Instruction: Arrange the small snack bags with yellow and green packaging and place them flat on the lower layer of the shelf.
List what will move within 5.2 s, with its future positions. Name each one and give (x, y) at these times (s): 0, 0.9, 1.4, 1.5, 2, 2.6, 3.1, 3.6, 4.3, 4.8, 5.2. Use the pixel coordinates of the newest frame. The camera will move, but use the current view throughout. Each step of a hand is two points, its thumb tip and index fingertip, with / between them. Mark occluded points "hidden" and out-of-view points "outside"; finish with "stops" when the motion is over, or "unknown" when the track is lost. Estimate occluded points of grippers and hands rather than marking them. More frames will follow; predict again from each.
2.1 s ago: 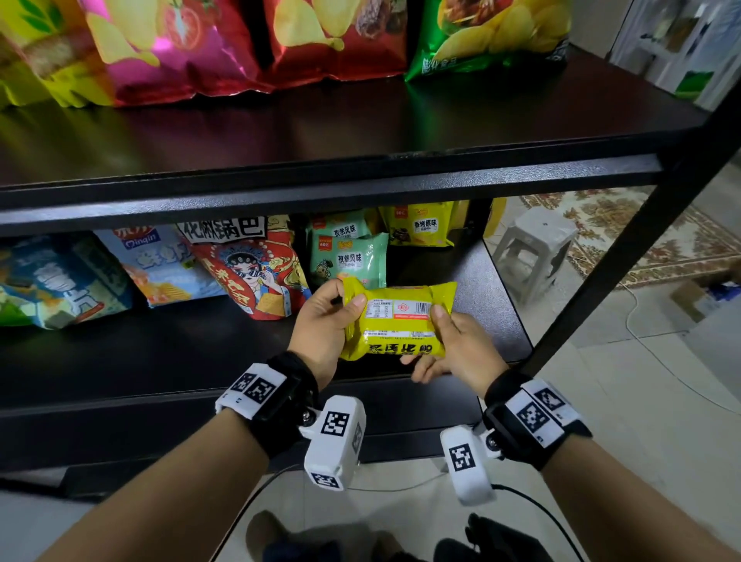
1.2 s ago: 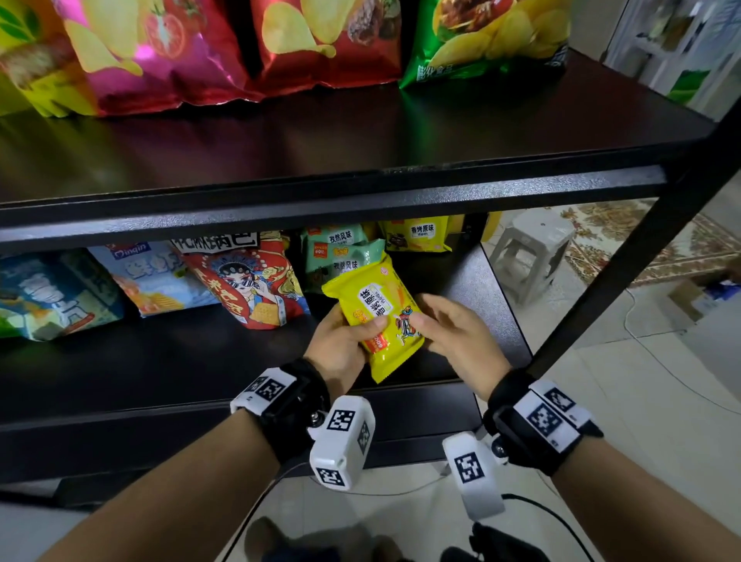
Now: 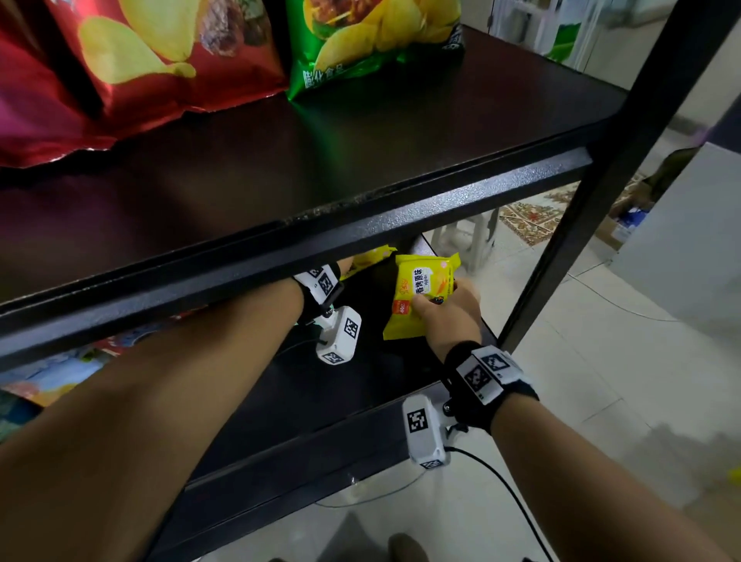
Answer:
small yellow snack bag: (419, 294) (436, 313) stops
small yellow snack bag: (370, 257) (347, 333) (306, 330) (302, 319) (310, 321) (319, 328) (344, 336) (347, 340) (349, 343) (335, 369) (354, 322)
left hand: (364, 245)/(359, 245) (320, 308)/(299, 294) (256, 330)/(267, 334) (254, 327)/(271, 331) (239, 322)/(260, 331) (317, 321)/(322, 330) (291, 324)/(300, 325) (261, 310)/(299, 319) (324, 367)/(282, 322) (281, 355)/(320, 322) (328, 354)/(294, 312)
right hand: (413, 293)/(437, 290) (352, 300)/(356, 296) (351, 267)/(335, 302) (343, 276)/(330, 299) (358, 282)/(379, 332) (336, 309)/(311, 312) (366, 287)/(332, 306) (363, 356)/(344, 314) (365, 365)/(357, 319) (339, 396)/(325, 310) (357, 347)/(341, 319)

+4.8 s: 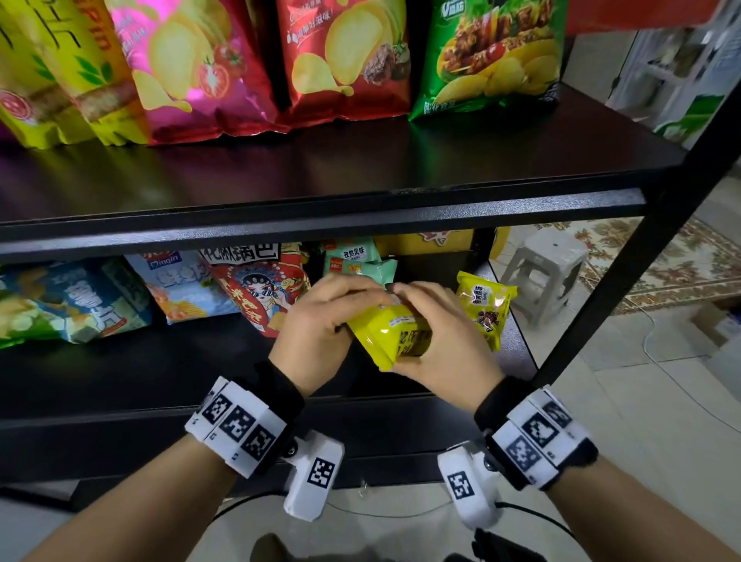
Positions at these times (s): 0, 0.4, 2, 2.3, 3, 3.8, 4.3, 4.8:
small yellow snack bag: (485, 306) (485, 306) (476, 284) (473, 278) (437, 260) stops
small yellow snack bag: (388, 331) (411, 304) hidden hidden hidden hidden (435, 236) (435, 236)
small mint-green snack bag: (364, 272) (364, 272) (364, 272) (364, 272) (364, 272) (354, 281) (373, 318) (373, 337)
left hand: (347, 315)/(385, 293) (382, 329)/(363, 289) unknown
right hand: (383, 362)/(390, 289) (408, 328)/(400, 304) (462, 300)/(491, 297) (467, 292)/(492, 292) (440, 255)/(454, 254) (390, 301)/(389, 306) (418, 348)/(407, 332) (416, 315)/(406, 328)

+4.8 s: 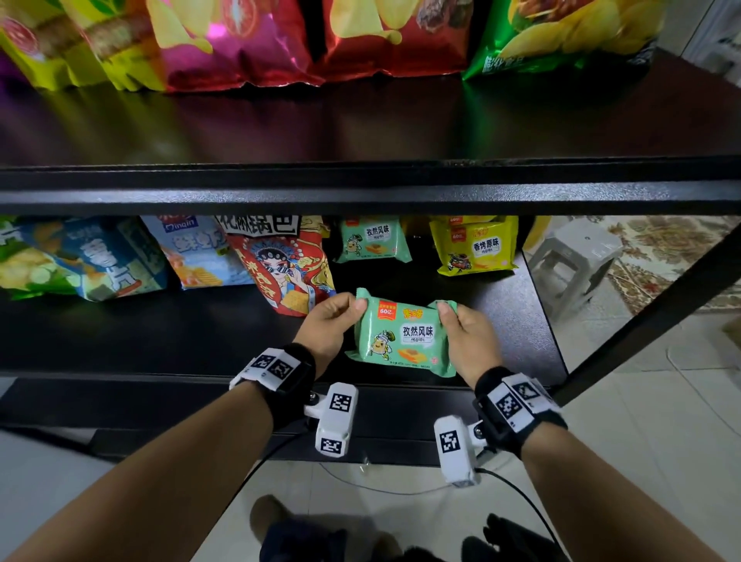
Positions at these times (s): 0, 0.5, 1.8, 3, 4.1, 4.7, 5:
small mint-green snack bag: (404, 334) (399, 330) (400, 314) (399, 328) (405, 322) (408, 323) (408, 310)
left hand: (363, 305)/(365, 321) (354, 296)/(354, 313) (363, 328)/(362, 298) (354, 321)/(362, 323) (364, 336)/(356, 313) (360, 338)/(354, 325) (363, 326)/(353, 327)
right hand: (440, 303)/(427, 316) (441, 298)/(434, 325) (441, 322)/(441, 316) (439, 317)/(428, 333) (436, 329)/(439, 295) (441, 339)/(454, 334) (446, 321)/(455, 323)

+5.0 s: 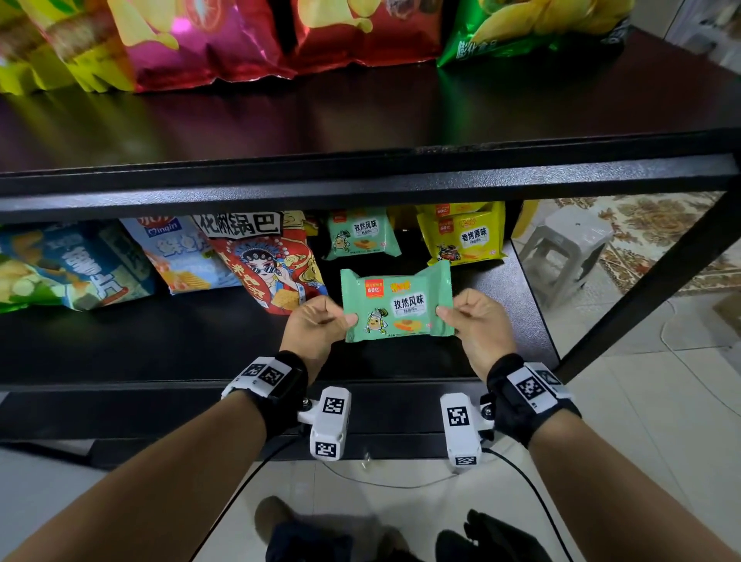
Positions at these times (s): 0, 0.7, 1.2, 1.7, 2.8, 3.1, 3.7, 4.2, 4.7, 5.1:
small mint-green snack bag: (397, 304) (472, 298) (475, 293) (484, 300) stops
small mint-green snack bag: (361, 233) (365, 234) (378, 239) (376, 291) (362, 323) (362, 324) (361, 326) (366, 313) (363, 319) (416, 317)
left hand: (354, 322)/(344, 323) (368, 248)/(336, 232) (385, 231)/(362, 239) (387, 303)/(376, 281) (321, 313)/(321, 321) (315, 310)/(313, 327) (322, 312)/(318, 304) (335, 330)/(335, 317) (310, 278)/(321, 307) (370, 339)/(360, 338)
right hand: (437, 313)/(446, 314) (525, 301)/(515, 288) (529, 302)/(523, 285) (434, 283)/(447, 253) (394, 306)/(398, 320) (406, 308)/(410, 324) (407, 309)/(394, 293) (411, 322)/(400, 323) (411, 298)/(397, 312) (421, 273)/(383, 310)

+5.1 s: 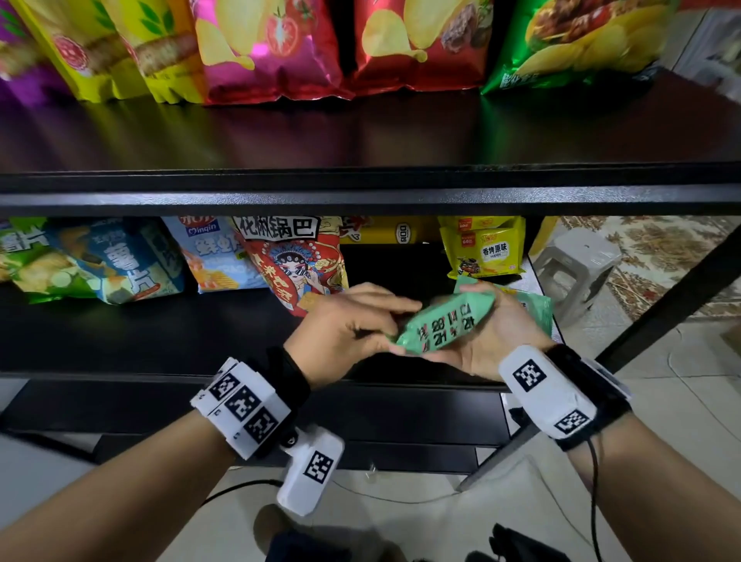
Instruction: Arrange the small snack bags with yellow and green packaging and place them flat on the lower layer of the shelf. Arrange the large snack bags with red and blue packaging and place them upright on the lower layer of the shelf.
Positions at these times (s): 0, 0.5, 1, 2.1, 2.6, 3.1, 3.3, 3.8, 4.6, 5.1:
small mint-green snack bag: (523, 306) (523, 306) (523, 306) (494, 316) (439, 275) (419, 262) (417, 266) (431, 264) stops
small mint-green snack bag: (446, 323) (418, 306) (455, 300) (413, 254) hidden hidden hidden (401, 233) stops
large red snack bag: (292, 261) (292, 261) (292, 261) (292, 261) (292, 261) (292, 261) (292, 261) (292, 261) (267, 276) (287, 279)
left hand: (401, 342)/(392, 340) (424, 326)/(399, 289) (434, 335)/(441, 286) (387, 249)/(380, 249) unknown
right hand: (451, 282)/(412, 315) (456, 294)/(422, 276) (432, 319)/(448, 282) (485, 333)/(503, 325) (445, 287)/(469, 262) (453, 258)/(456, 254) (447, 266)/(463, 246) (377, 283)/(366, 265) (323, 310)/(309, 298) (317, 325)/(320, 291)

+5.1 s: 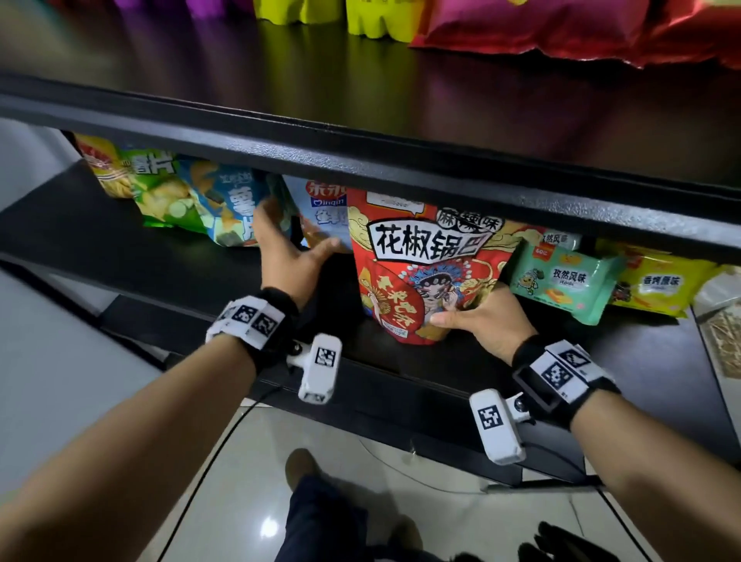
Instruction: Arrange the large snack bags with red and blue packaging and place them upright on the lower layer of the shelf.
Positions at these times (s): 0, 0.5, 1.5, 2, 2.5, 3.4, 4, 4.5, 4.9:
large red snack bag: (426, 269) (438, 275) (380, 270) (378, 262) (386, 263) (248, 266) outside outside outside
large blue snack bag: hidden hidden hidden hidden hidden (494, 319) hidden hidden outside
left hand: (339, 242)/(286, 209) (334, 196)/(327, 196) (365, 298)/(353, 266) (364, 292)/(358, 265) (370, 293)/(365, 273) (210, 281)/(221, 265) outside outside outside
right hand: (432, 320)/(443, 284) (437, 327)/(450, 295) (463, 283)/(456, 247) unknown

